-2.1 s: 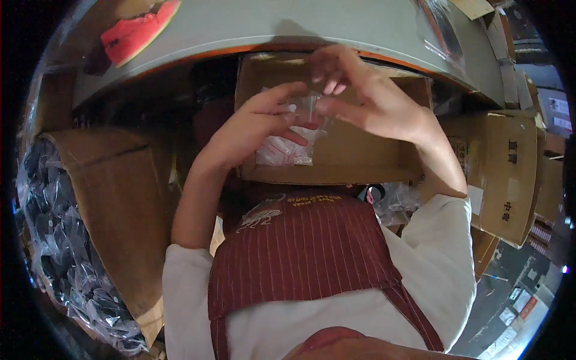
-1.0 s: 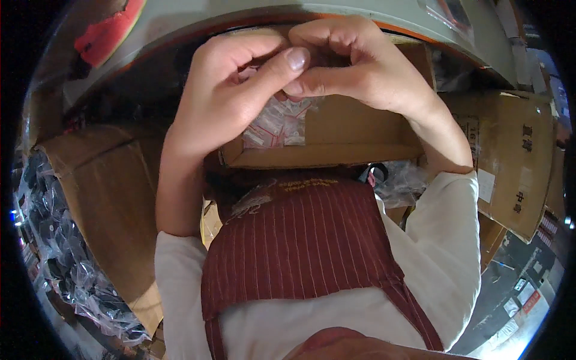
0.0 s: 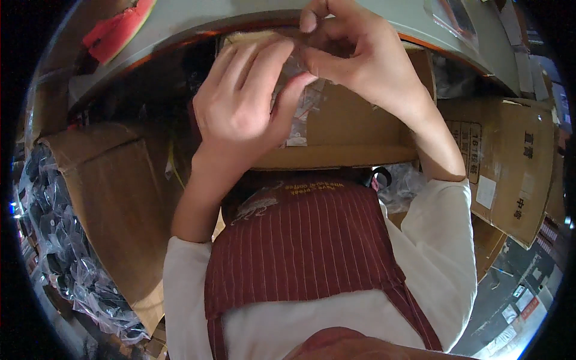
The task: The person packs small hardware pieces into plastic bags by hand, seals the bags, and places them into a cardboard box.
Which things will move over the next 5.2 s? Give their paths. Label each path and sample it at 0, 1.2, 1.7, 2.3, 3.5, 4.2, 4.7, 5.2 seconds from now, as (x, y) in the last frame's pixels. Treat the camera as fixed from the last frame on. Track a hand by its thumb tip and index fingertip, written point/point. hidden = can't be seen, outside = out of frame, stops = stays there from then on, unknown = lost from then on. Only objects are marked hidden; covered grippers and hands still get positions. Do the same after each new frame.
small clear zip bag: (297, 65) (273, 69) (289, 59) (293, 57) (284, 41) (311, 58) (313, 56) (325, 60)
pinch of small black screws: hidden hidden hidden outside hidden (299, 72) (302, 77) (321, 82)
left hand: (302, 76)/(290, 43) (276, 78)/(270, 62) (298, 66)/(290, 48) (302, 61)/(295, 51) (293, 51)/(283, 32) (290, 71)/(298, 58) (286, 81)/(295, 53) (295, 86)/(299, 56)
right hand: (305, 55)/(307, 31) (383, 104)/(372, 93) outside outside (314, 26)/(283, 21) (334, 39)/(318, 39) (346, 41)/(321, 22) (347, 41)/(335, 22)

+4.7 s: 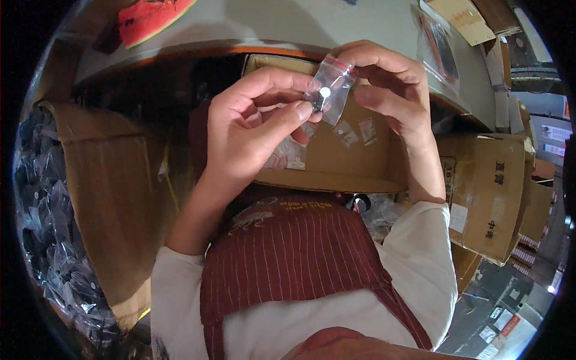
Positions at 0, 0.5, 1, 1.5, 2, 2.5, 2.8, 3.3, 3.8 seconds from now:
small clear zip bag: (329, 89) (339, 94) (319, 104) hidden hidden hidden hidden hidden hidden
small clear zip bag: hidden hidden hidden hidden hidden (334, 104) (321, 108) (321, 118) (333, 158)
pinch of small black screws: (318, 105) (333, 112) hidden hidden hidden hidden hidden hidden hidden
left hand: (305, 106)/(314, 84) (315, 111)/(321, 88) (301, 90)/(300, 89) (327, 111)/(316, 98) (304, 118)/(316, 109) (318, 105)/(320, 99) (318, 105)/(315, 92) (315, 104)/(314, 94) (330, 162)/(324, 160)
right hand: (356, 82)/(342, 63) (357, 82)/(351, 65) (325, 104)/(323, 90) unknown

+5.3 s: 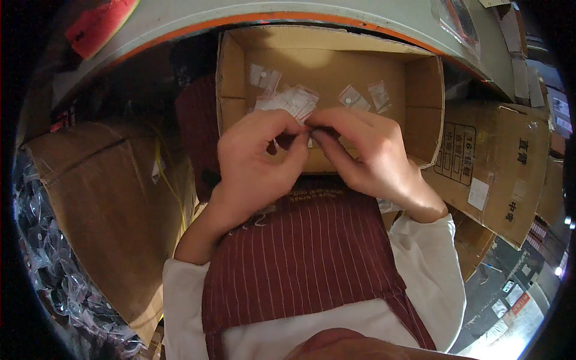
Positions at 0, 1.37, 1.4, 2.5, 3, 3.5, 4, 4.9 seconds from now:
small clear zip bag: (308, 133) (328, 116) (324, 107) (307, 46) (308, 49) (306, 44) (300, 43) (318, 50)
pinch of small black screws: hidden hidden hidden outside outside outside outside (312, 74)
left hand: (302, 138)/(299, 131) (323, 124)/(319, 100) (323, 115)/(316, 93) (325, 54)/(307, 45) (326, 57)/(312, 48) (323, 54)/(312, 44) (317, 49)/(303, 37) (290, 84)/(310, 65)
right hand: (324, 138)/(318, 124) (345, 95)/(335, 66) (348, 79)/(336, 54) outside outside outside outside (347, 44)/(340, 27)

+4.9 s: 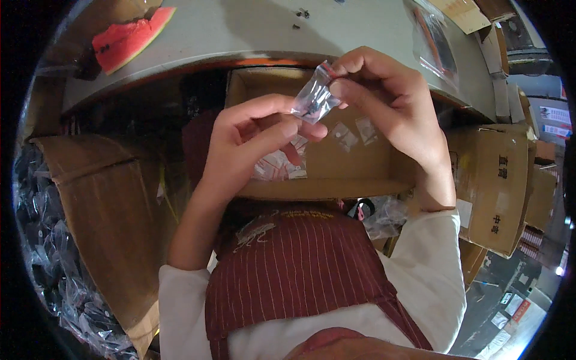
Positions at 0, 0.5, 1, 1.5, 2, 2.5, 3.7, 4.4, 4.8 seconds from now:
small clear zip bag: (316, 94) (323, 109) (324, 135) (300, 92) hidden hidden hidden hidden hidden
small clear zip bag: (344, 137) (344, 137) (344, 137) (344, 137) (343, 127) (342, 113) (341, 148) (333, 128) (331, 136)
pinch of small black screws: (310, 113) (316, 124) (313, 147) (295, 108) hidden hidden hidden hidden hidden
left hand: (292, 122)/(308, 106) (302, 133)/(314, 113) (317, 101)/(313, 104) (285, 69)/(282, 72) (338, 147)/(342, 135) (341, 110)/(344, 103) (332, 125)/(329, 120) (333, 138)/(325, 142) (335, 144)/(328, 144)
right hand: (339, 89)/(334, 74) (349, 110)/(344, 78) (342, 121)/(327, 79) (314, 77)/(316, 81) unknown

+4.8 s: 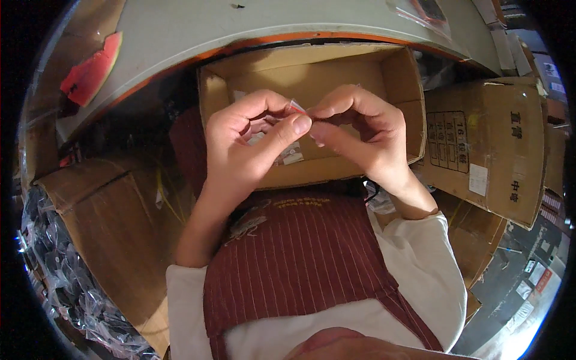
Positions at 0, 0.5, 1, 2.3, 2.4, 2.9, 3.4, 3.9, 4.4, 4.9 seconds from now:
small clear zip bag: (301, 112) (294, 118) (299, 115) (298, 99) (302, 100) (284, 110) (285, 116) (258, 100) (259, 58) (251, 85)
pinch of small black screws: outside outside outside outside outside outside outside outside (242, 4) (244, 34)
left hand: (304, 122)/(297, 123) (288, 121)/(289, 119) (289, 123)/(288, 121) (293, 112)/(283, 70) (295, 122)/(298, 76) (299, 129)/(287, 87) (292, 112)/(295, 101) (304, 102)/(284, 81) (291, 58)/(281, 69) (301, 88)/(290, 81)
right hand: (316, 130)/(317, 118) (310, 128)/(303, 109) (314, 130)/(313, 115) (308, 104)/(317, 91) (309, 104)/(319, 85) (316, 107)/(317, 85) (316, 120)/(313, 108) (297, 103)/(282, 99) outside (295, 62)/(262, 58)

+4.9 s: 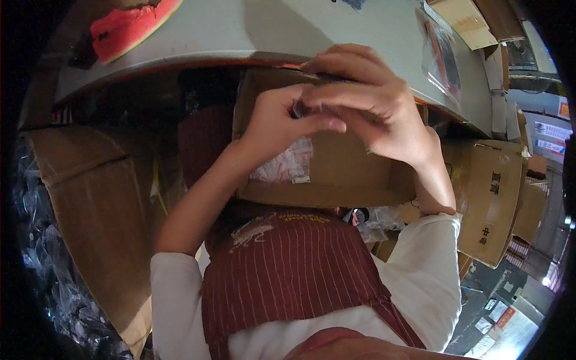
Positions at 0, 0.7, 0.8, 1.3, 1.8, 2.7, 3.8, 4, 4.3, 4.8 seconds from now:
small clear zip bag: (303, 110) (341, 129) (341, 133) (322, 131) (278, 101) hidden hidden hidden hidden hidden
small clear zip bag: hidden hidden hidden hidden hidden hidden (327, 130) (325, 138) (328, 146) (328, 144)
pinch of small black screws: (321, 64) (332, 152) (334, 159) hidden hidden hidden hidden hidden hidden hidden
left hand: (339, 124)/(326, 112) (291, 130)/(322, 140) (307, 150)/(327, 146) (317, 116)/(317, 113) (265, 85)/(265, 81) (294, 153)/(289, 151) (316, 126)/(318, 113) (319, 132)/(317, 127) (320, 140)/(319, 135) (330, 146)/(319, 153)
right hand: (345, 102)/(326, 91) (370, 127)/(370, 110) (371, 131)/(374, 113) (339, 141)/(343, 103) (291, 98)/(287, 80) outside (340, 128)/(334, 124) (338, 135)/(339, 132) (336, 161)/(342, 154) (331, 169)/(333, 165)

